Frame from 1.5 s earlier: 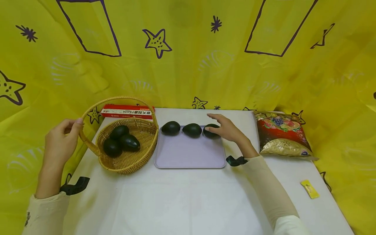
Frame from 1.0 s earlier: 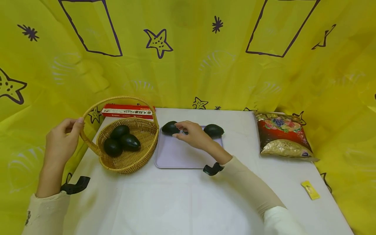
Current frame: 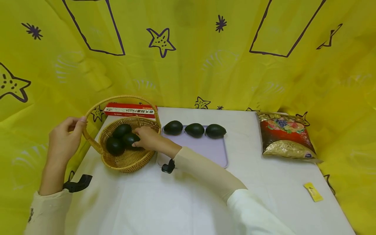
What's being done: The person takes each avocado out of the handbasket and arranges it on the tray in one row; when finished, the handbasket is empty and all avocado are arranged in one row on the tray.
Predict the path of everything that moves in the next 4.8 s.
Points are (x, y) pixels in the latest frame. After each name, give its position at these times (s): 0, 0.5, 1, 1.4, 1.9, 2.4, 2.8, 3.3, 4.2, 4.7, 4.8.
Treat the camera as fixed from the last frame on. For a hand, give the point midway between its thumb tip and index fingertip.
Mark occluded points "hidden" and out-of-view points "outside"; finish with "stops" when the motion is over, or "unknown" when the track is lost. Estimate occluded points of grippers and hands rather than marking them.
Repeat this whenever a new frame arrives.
dark green avocado: (132, 142) (131, 141) (129, 141) (129, 141) (130, 141) (133, 142) (135, 137) (139, 130) (175, 130) (174, 138) (174, 139)
right hand: (135, 139) (133, 139) (135, 144) (134, 142) (137, 143) (138, 142) (140, 137) (143, 127) (183, 129) (182, 136) (181, 137)

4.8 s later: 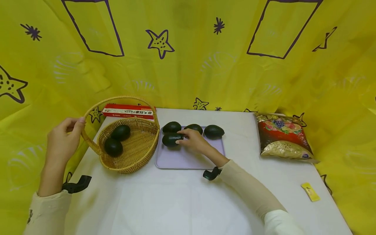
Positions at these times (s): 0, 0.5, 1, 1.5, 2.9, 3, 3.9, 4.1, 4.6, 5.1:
dark green avocado: (172, 140) (170, 143) (169, 145) (169, 147) stops
right hand: (179, 138) (176, 140) (177, 143) (175, 144) (172, 146) (171, 144) (139, 135) (131, 135) (124, 132) (126, 131)

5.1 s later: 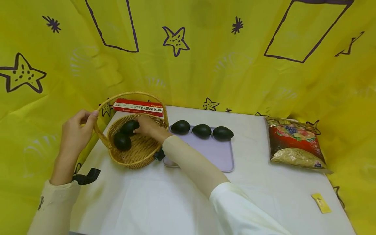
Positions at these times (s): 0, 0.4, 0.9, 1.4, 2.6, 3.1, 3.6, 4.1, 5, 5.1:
dark green avocado: (130, 128) (128, 127) (127, 128) (127, 128) (133, 122) (141, 123) (162, 130) (188, 134) (204, 145) (205, 146)
right hand: (136, 127) (134, 127) (132, 126) (133, 128) (137, 122) (145, 122) (167, 129) (194, 134) (211, 145) (211, 146)

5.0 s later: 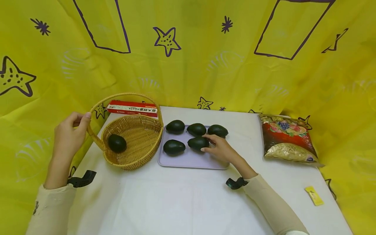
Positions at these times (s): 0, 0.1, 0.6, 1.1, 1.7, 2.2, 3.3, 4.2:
right hand: (205, 143) (205, 144) (206, 145) (205, 142) (205, 140) (204, 139) (204, 145) (174, 133)

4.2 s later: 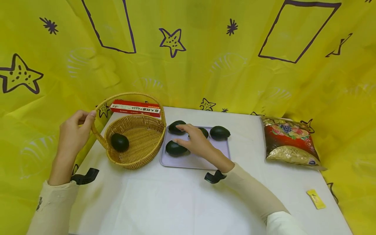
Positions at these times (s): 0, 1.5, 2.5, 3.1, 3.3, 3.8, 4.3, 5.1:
dark green avocado: (120, 142) (119, 142) (119, 140) (118, 139) (118, 140) (119, 140) (118, 136) (124, 123)
right hand: (178, 134) (126, 133) (119, 144) (122, 142) (122, 141) (125, 141) (121, 137) (127, 123)

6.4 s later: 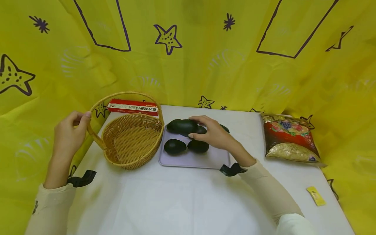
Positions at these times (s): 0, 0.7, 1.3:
dark green avocado: (186, 128) (219, 138) (220, 146)
right hand: (192, 127) (225, 138) (227, 145)

